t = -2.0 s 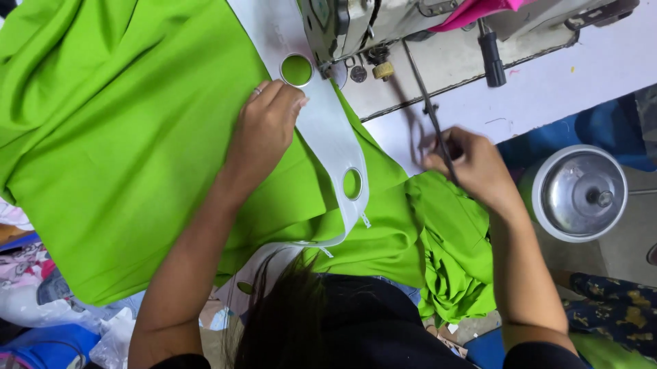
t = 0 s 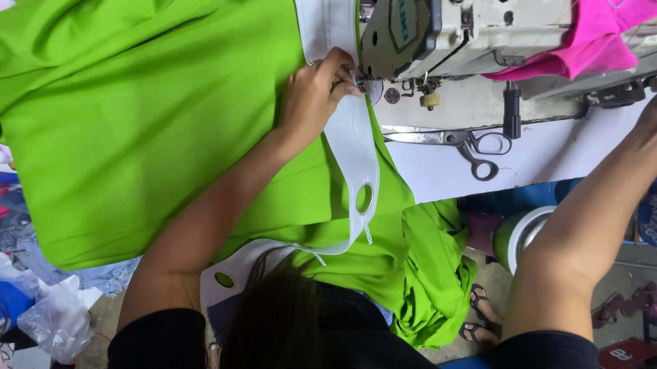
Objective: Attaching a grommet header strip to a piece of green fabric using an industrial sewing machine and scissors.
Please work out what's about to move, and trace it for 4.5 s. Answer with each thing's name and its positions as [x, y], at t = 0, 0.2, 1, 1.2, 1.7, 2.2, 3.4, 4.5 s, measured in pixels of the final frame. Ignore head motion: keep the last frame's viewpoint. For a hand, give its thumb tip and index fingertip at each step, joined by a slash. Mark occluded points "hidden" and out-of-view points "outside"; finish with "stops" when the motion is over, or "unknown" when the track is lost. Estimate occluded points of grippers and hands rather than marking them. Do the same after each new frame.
left hand: [360, 86]/[353, 66] [359, 84]/[348, 66] [354, 87]/[343, 69] [356, 92]/[346, 75] [340, 81]/[346, 82] [341, 81]/[343, 80] [336, 83]/[337, 86] [343, 83]/[341, 82]

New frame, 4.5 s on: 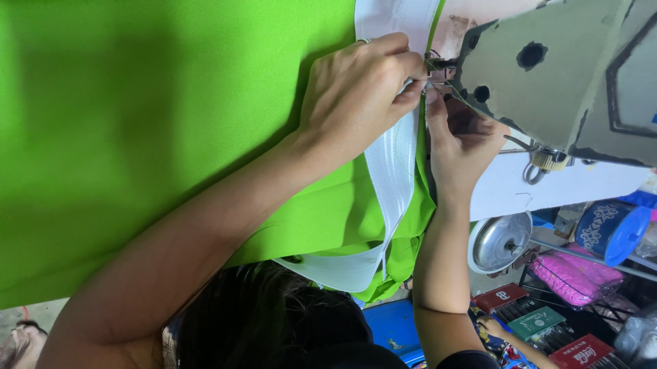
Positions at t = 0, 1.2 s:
left hand: [414, 83]/[414, 82] [423, 84]/[431, 66]
right hand: [433, 90]/[434, 89] [442, 113]/[440, 119]

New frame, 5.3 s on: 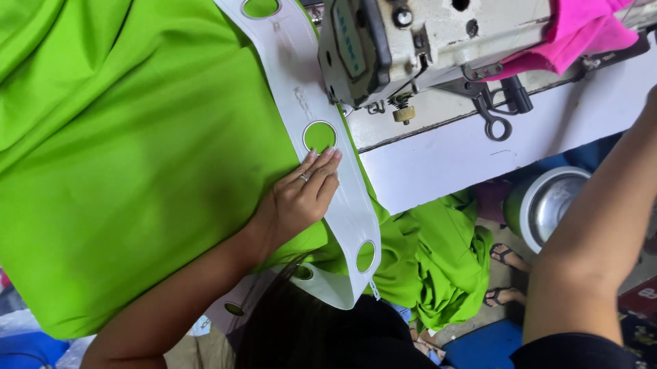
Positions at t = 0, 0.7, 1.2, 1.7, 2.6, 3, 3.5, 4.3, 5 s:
large green fabric: [195, 164] [177, 186] [188, 187] [181, 194] [205, 193] [214, 181] [196, 178] [202, 177] [211, 186]
white grommet header strip: [339, 174] [342, 186] [346, 190] [348, 197] [350, 199] [348, 185] [337, 169] [341, 155] [337, 146]
left hand: [337, 172]/[333, 174] [318, 175]/[323, 183] [314, 170]/[325, 176] [315, 178]/[333, 178] [351, 224]/[372, 199] [352, 222]/[379, 206] [340, 214]/[363, 193] [328, 181]/[353, 163] [332, 184]/[349, 169]

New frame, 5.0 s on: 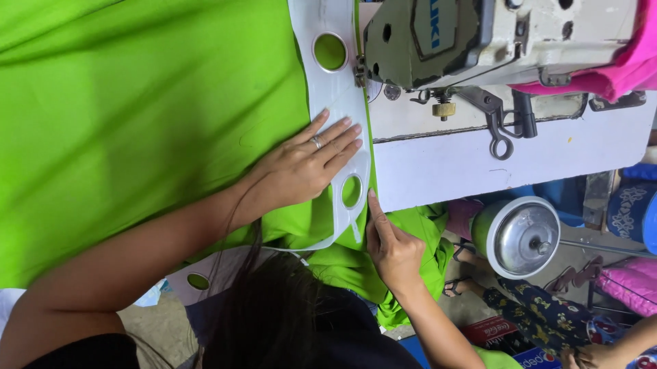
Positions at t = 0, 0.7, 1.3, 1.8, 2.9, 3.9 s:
large green fabric: [205, 133] [198, 141] [211, 140] [208, 128] [206, 162] [218, 172]
white grommet header strip: [344, 123] [342, 118] [342, 124] [345, 115] [348, 160] [341, 174]
left hand: [337, 158]/[358, 146] [344, 154]/[364, 136] [338, 154]/[355, 138] [328, 133]/[350, 114] unknown
right hand: [381, 217]/[368, 194] [377, 217]/[366, 192] [379, 212]/[367, 193] [378, 191]/[370, 177] [361, 263]/[370, 244] [370, 268]/[367, 241]

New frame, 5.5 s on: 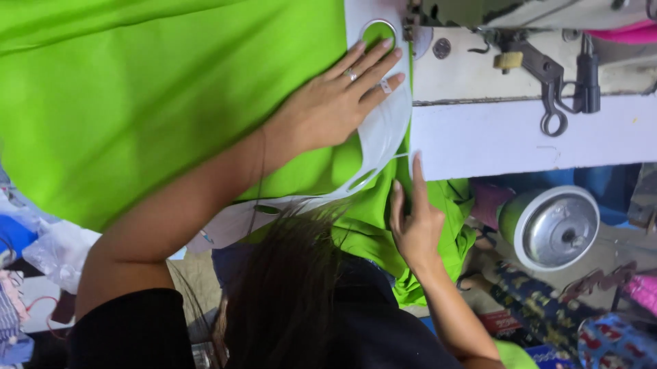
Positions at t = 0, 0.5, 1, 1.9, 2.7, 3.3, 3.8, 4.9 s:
large green fabric: [221, 113] [235, 118] [244, 126] [261, 124] [275, 116] [238, 110] [236, 105] [239, 97]
white grommet header strip: [382, 118] [387, 113] [387, 113] [381, 156] [378, 161] [382, 146] [383, 140] [390, 148]
right hand: [399, 190]/[415, 162] [388, 270]/[393, 275] [389, 253]/[396, 239] [394, 253]/[389, 257] [392, 252]/[388, 258] [406, 247]/[397, 235] [414, 227]/[406, 226] [421, 205]/[413, 187]

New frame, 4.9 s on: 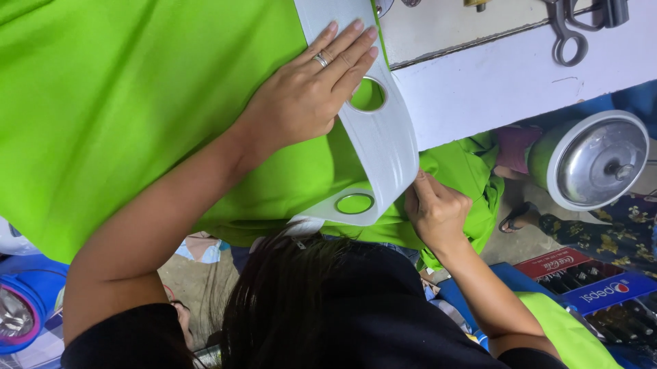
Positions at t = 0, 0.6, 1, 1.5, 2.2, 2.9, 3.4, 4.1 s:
large green fabric: [195, 113] [186, 125] [201, 131] [199, 130] [191, 118] [195, 136] [212, 116] [194, 111]
white grommet header strip: [377, 123] [380, 110] [378, 110] [374, 111] [371, 101] [391, 126] [370, 147] [375, 140]
left hand: [335, 76]/[376, 50] [331, 87]/[367, 38] [340, 88]/[369, 61] [335, 90]/[366, 65] [328, 63]/[363, 35] [364, 135]/[412, 114] [360, 135]/[396, 119] [366, 139]/[391, 114]
right hand: [422, 176]/[409, 161] [409, 189]/[419, 205] [412, 194]/[415, 178] [415, 190]/[407, 174] [419, 168]/[405, 149] [422, 204]/[427, 203] [429, 220]/[435, 242] [432, 213]/[437, 234]

